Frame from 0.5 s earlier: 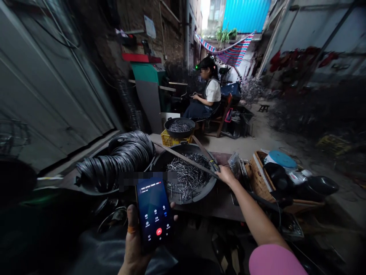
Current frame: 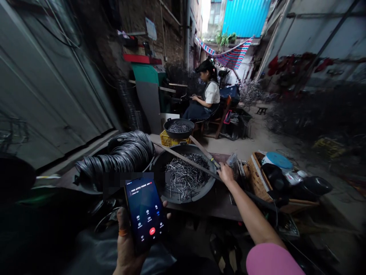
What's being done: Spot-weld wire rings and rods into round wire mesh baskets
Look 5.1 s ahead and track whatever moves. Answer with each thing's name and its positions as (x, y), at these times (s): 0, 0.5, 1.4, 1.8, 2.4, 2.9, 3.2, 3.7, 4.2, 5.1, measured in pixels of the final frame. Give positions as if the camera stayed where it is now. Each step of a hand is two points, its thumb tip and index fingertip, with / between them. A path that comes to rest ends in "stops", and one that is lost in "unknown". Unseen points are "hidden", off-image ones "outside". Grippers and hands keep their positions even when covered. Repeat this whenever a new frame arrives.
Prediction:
black smartphone: (146, 212) (140, 213) (183, 206) (189, 200) (201, 175) (205, 172) (204, 171) (205, 168) stops
handful of short metal rods: hidden hidden hidden hidden hidden hidden hidden hidden (191, 191) (122, 221)
left hand: (121, 215)/(141, 194) (112, 218)/(137, 193) (171, 197)/(192, 201) (181, 188)/(190, 194) (191, 168)/(197, 169) (194, 167)/(201, 170) (194, 167)/(201, 169) (197, 164)/(203, 167) (187, 170)/(191, 170) outside
right hand: (218, 170)/(219, 165) (215, 171)/(216, 167) (192, 177)/(198, 184) (196, 174)/(202, 180) (207, 159)/(210, 162) (209, 157)/(209, 160) (208, 157)/(208, 159) (208, 156)/(208, 159) (180, 194)/(183, 196) (113, 218)/(115, 216)

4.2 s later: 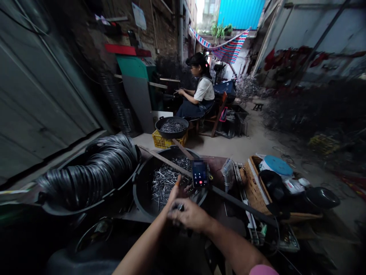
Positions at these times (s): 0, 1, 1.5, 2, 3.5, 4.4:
handful of short metal rods: (178, 208) (100, 243) (83, 257) outside outside outside
right hand: (164, 213)/(169, 214) (89, 241)/(91, 236) (74, 272)/(72, 268) outside outside outside

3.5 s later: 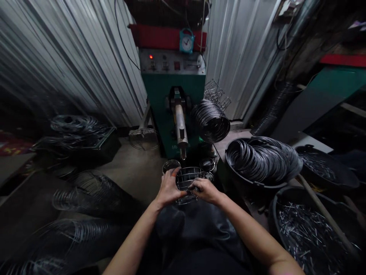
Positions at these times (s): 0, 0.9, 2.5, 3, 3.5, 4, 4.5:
round wire mesh basket: (188, 184) (185, 173) hidden (178, 169) (177, 162) (183, 184) (185, 185)
handful of short metal rods: (194, 188) (189, 172) outside (250, 227) (220, 195) (224, 199) (206, 195)
left hand: (185, 191)/(181, 168) (181, 177)/(181, 164) unknown
right hand: (191, 191)/(188, 190) (187, 175)/(184, 174) outside/(316, 271) (246, 217)/(246, 212) (219, 188)/(219, 186) (217, 196)/(216, 194) (206, 200)/(201, 191)

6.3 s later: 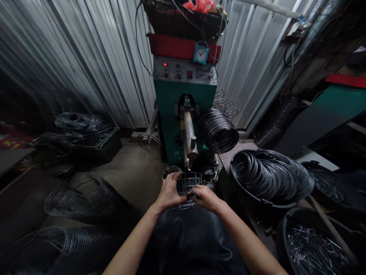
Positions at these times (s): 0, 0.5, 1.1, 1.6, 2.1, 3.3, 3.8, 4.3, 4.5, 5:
round wire mesh basket: (190, 189) (188, 185) (187, 182) (187, 177) (184, 174) (196, 195) (197, 197) (195, 199) (193, 198) (190, 188)
handful of short metal rods: (193, 196) (192, 185) (193, 177) (198, 169) (217, 206) (205, 195) (204, 204) (203, 207) (201, 205) (195, 193)
left hand: (185, 196)/(183, 173) (185, 187)/(183, 167) (187, 178)/(181, 161) (187, 171)/(180, 156) (179, 181)/(166, 166) (193, 207)/(190, 182) (194, 209)/(189, 182) (192, 207)/(187, 181) (190, 205)/(187, 180) (184, 193)/(183, 171)
right hand: (191, 197)/(186, 196) (191, 187)/(187, 187) (191, 178)/(188, 175) (196, 167)/(195, 168) (217, 198)/(212, 201) (201, 201)/(202, 197) (201, 203)/(195, 200) (198, 211)/(193, 204) (196, 207)/(193, 205) (194, 196)/(188, 192)

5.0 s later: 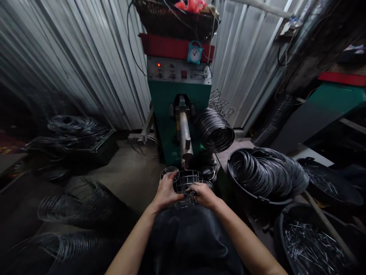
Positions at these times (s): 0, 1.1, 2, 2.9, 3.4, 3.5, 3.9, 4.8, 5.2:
round wire mesh basket: (186, 188) (184, 180) hidden (185, 192) (192, 199) (192, 200) (189, 196) (185, 183) (184, 180)
handful of short metal rods: (192, 192) (192, 177) (211, 203) (216, 213) (200, 202) (200, 203) (196, 202) (191, 182) (192, 175)
left hand: (181, 193)/(179, 171) (183, 178)/(177, 161) unknown
right hand: (191, 195)/(185, 193) (189, 178)/(186, 172) (207, 200)/(208, 197) (212, 214)/(208, 211) (197, 205)/(191, 204) (197, 205)/(190, 204) (191, 205)/(187, 201) (189, 185)/(184, 182) (189, 179)/(188, 172)

